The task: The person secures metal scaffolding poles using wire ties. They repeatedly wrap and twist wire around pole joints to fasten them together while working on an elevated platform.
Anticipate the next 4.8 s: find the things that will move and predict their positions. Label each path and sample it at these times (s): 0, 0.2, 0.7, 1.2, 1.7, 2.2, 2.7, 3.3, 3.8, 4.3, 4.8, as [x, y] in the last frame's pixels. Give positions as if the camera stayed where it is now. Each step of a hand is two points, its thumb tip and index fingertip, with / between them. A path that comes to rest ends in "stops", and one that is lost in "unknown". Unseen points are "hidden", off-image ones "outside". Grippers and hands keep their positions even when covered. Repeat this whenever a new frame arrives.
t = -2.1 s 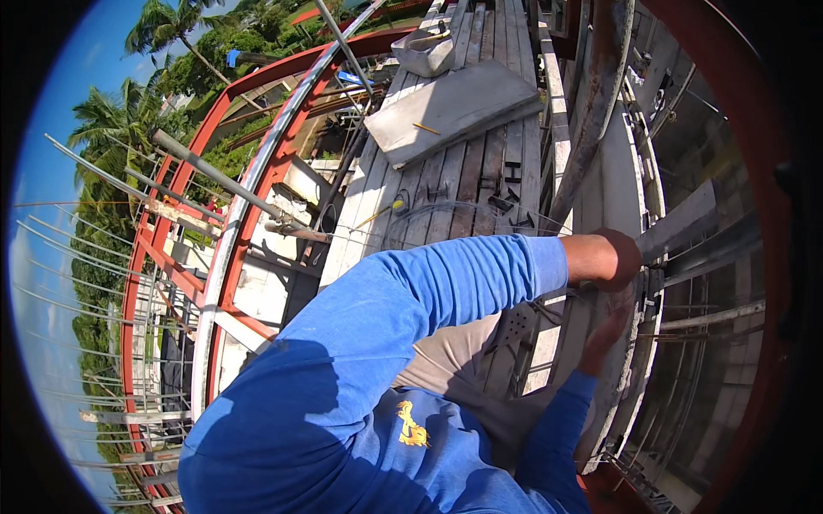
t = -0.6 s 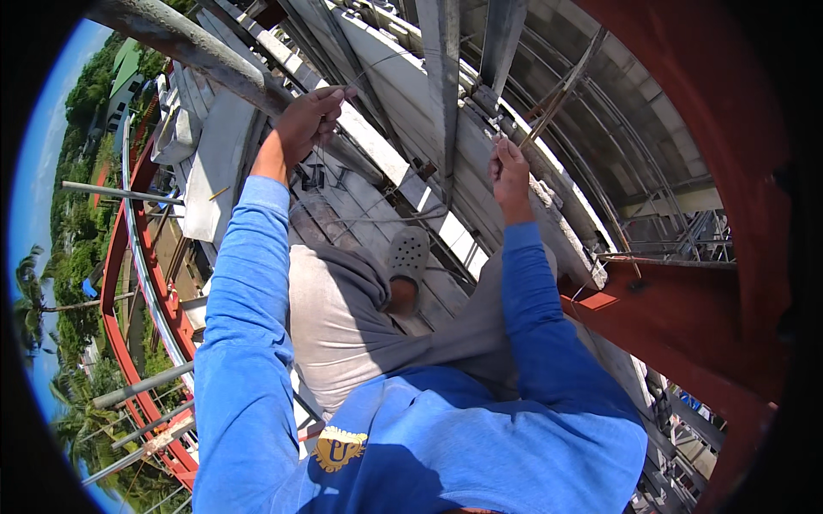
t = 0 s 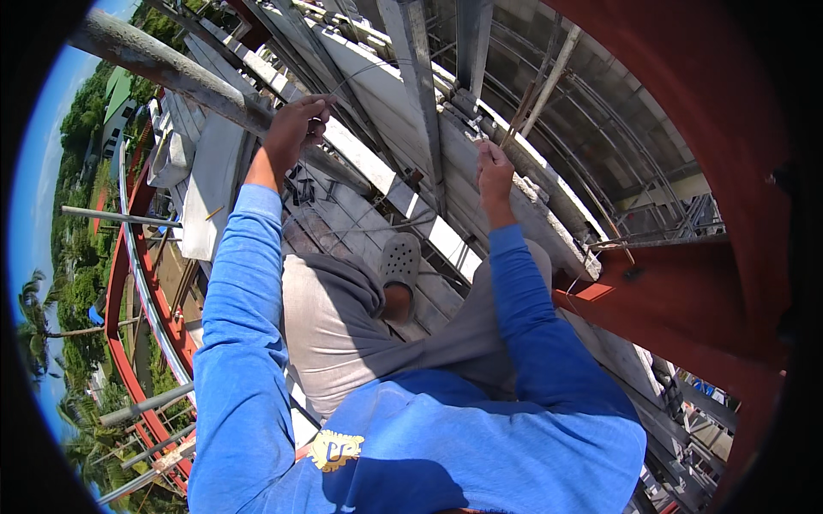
thin metal tie wire: [405, 80] [407, 74] [422, 83] [432, 112] [409, 73] [389, 39] [371, 13] [443, 16] [435, 1] hidden hidden
left hand: [323, 100]/[335, 99] [330, 95]/[342, 98] [341, 83]/[344, 94] [386, 94]/[382, 89] [278, 65]/[277, 60] [270, 54]/[274, 56] [345, 26]/[349, 30] [407, 27]/[415, 30] [396, 17]/[401, 18] [403, 14]/[410, 22] [402, 18]/[410, 27]
right hand: [484, 142]/[475, 142] [490, 144]/[483, 143] [493, 146]/[486, 144] [474, 140]/[473, 136] [529, 61]/[552, 54] [528, 61]/[538, 59] [539, 70]/[543, 74] [552, 80]/[549, 86] [515, 111]/[511, 123] [395, 191]/[395, 201] [377, 275]/[375, 285]

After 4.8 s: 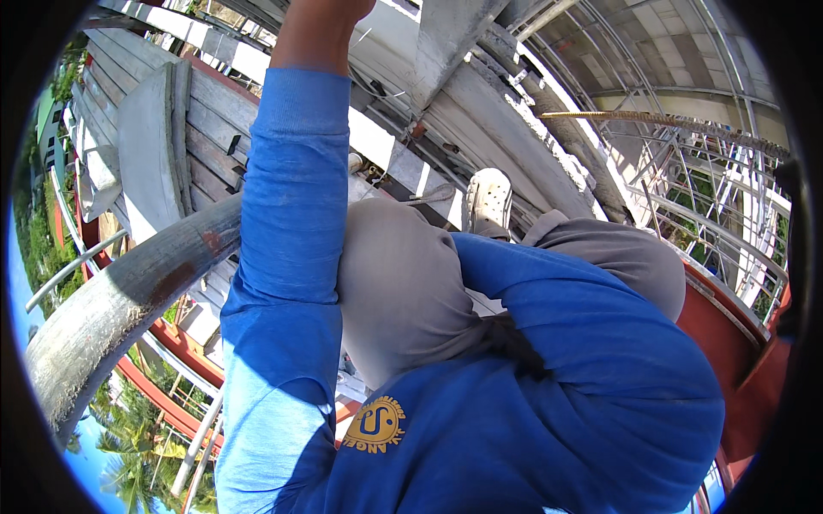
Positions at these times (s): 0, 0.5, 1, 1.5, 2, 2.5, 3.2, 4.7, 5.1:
thin metal tie wire: hidden hidden hidden outside outside outside outside [461, 48] [444, 58]
right hand: [395, 280]/[391, 284] [359, 273]/[354, 276] [352, 260]/[347, 263] [483, 100]/[476, 99] outside outside [524, 72]/[524, 64] [464, 84]/[483, 80] [443, 73]/[445, 77]

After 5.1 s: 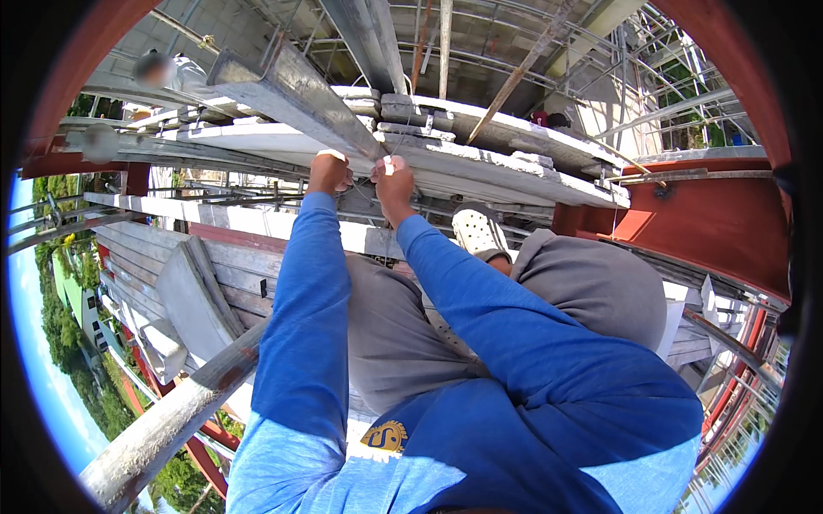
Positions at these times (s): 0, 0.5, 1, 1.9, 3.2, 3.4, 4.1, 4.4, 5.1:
thin metal tie wire: [373, 144] [379, 148] [374, 150] [383, 150] [368, 155] [386, 142] [365, 163] [373, 154] [371, 163]
left hand: [345, 158]/[350, 165] [341, 169]/[346, 176] [347, 173]/[343, 173] [357, 180]/[354, 183] [357, 193]/[356, 194] [368, 183]/[367, 181] [347, 175]/[358, 185] [344, 169]/[360, 182] [345, 175]/[364, 183]
right hand: [377, 158]/[382, 159] [354, 172]/[353, 178] [353, 168]/[348, 180] [354, 175]/[364, 183] [361, 193]/[361, 202] [375, 186]/[373, 192] [390, 173]/[390, 163] [403, 156]/[386, 129] [394, 162]/[387, 141]

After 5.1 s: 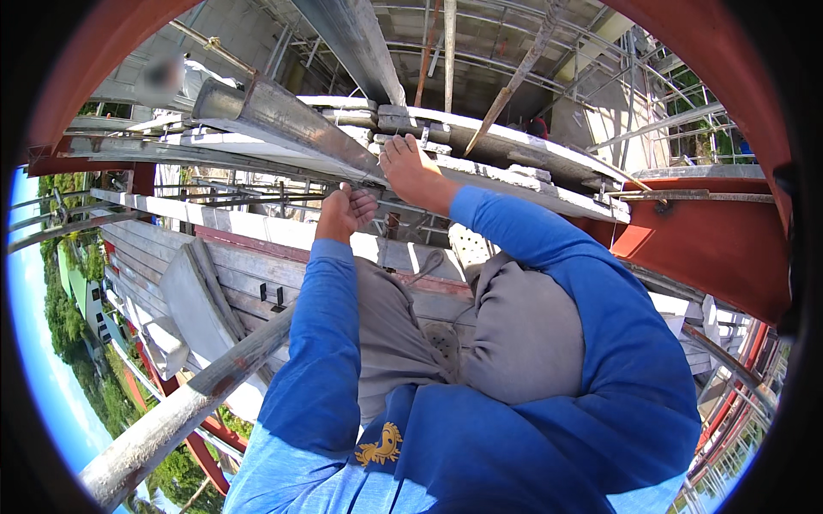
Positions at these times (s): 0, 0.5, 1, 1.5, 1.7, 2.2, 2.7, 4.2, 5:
left hand: [344, 183]/[364, 191] [346, 181]/[362, 193] [349, 181]/[356, 192] [351, 183]/[357, 201] [361, 195]/[346, 185] [368, 194]/[345, 183] [364, 186]/[363, 188] [343, 189]/[361, 190] [369, 196]/[354, 198]
right hand: [392, 172]/[385, 152] [375, 204]/[381, 213] [367, 201]/[376, 211] [369, 202]/[377, 211] [365, 197]/[372, 207] [362, 190]/[369, 195] [392, 150]/[399, 146] [409, 113]/[408, 90] [409, 113]/[406, 97]

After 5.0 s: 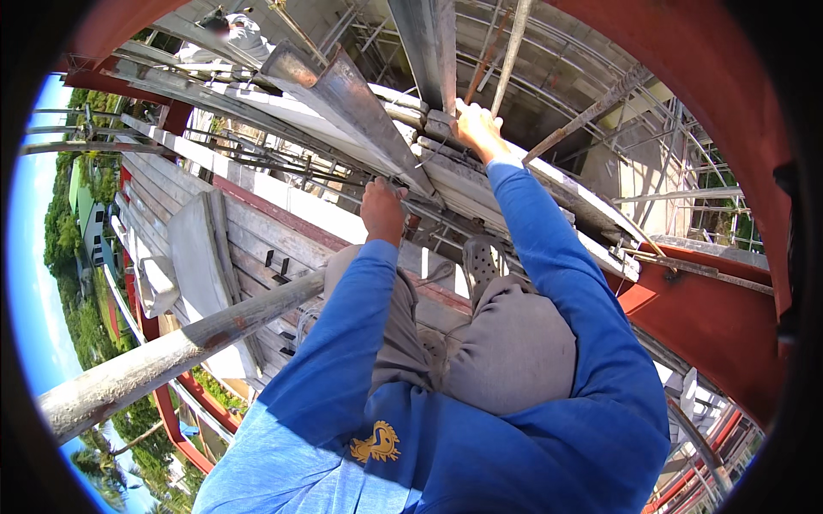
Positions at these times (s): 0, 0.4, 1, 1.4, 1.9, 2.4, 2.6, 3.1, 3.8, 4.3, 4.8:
left hand: [399, 189]/[384, 188] [396, 176]/[390, 191] [387, 182]/[380, 182] [394, 192]/[386, 181] [407, 190]/[381, 176] [390, 175]/[388, 188] [375, 174]/[394, 184] [382, 178]/[397, 189] [381, 176]/[395, 187] [391, 185]/[372, 195] [409, 172]/[384, 184]
right hand: [458, 120]/[458, 104] [460, 117]/[461, 101] [456, 118]/[461, 98] [454, 119]/[458, 100] [455, 117]/[460, 100] [453, 117]/[458, 99] [453, 117]/[458, 100] [453, 119]/[459, 100] [437, 263]/[436, 250] [443, 268]/[437, 266] [477, 270]/[468, 268]

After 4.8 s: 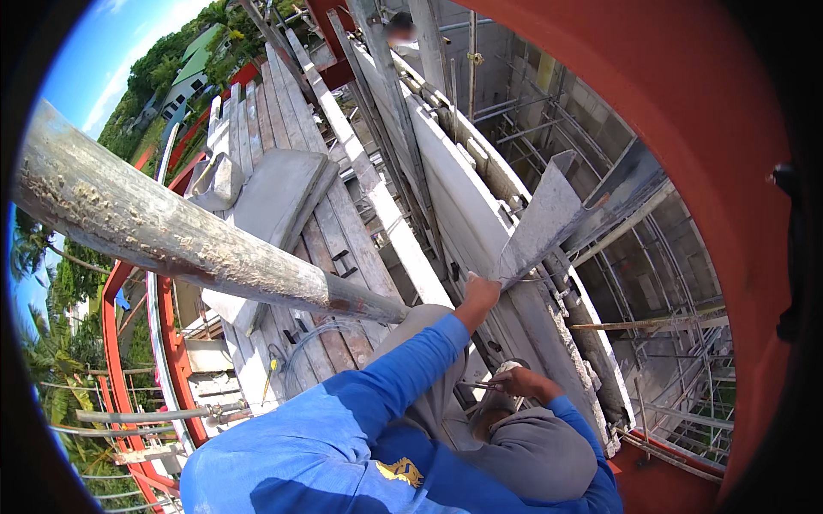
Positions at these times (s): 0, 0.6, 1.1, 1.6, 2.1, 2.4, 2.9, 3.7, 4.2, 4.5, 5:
thin metal tie wire: [504, 279] [516, 278] [504, 285] [504, 285] [523, 283] [518, 282] stops
hooked rebar twisting tool: [478, 384] [525, 384] [587, 378] [473, 270] [336, 355] [353, 289] [447, 277] [440, 270] [439, 280] [439, 293] [436, 283]
left hand: [509, 282]/[479, 277] [507, 274]/[469, 272] [511, 356]/[514, 345] [442, 341]/[454, 326] [284, 387]/[285, 383] [305, 326]/[306, 318] [403, 291]/[412, 278] [405, 270]/[405, 264] [401, 287]/[401, 278] [406, 303]/[402, 307] [401, 287]/[396, 284]
right hand: [503, 388]/[495, 382] [577, 394]/[577, 388] [639, 444]/[642, 426] [503, 404]/[507, 392] [497, 286]/[493, 293] [495, 281]/[484, 284] [492, 284]/[482, 286] [491, 287]/[483, 285] [494, 286]/[491, 276] stops

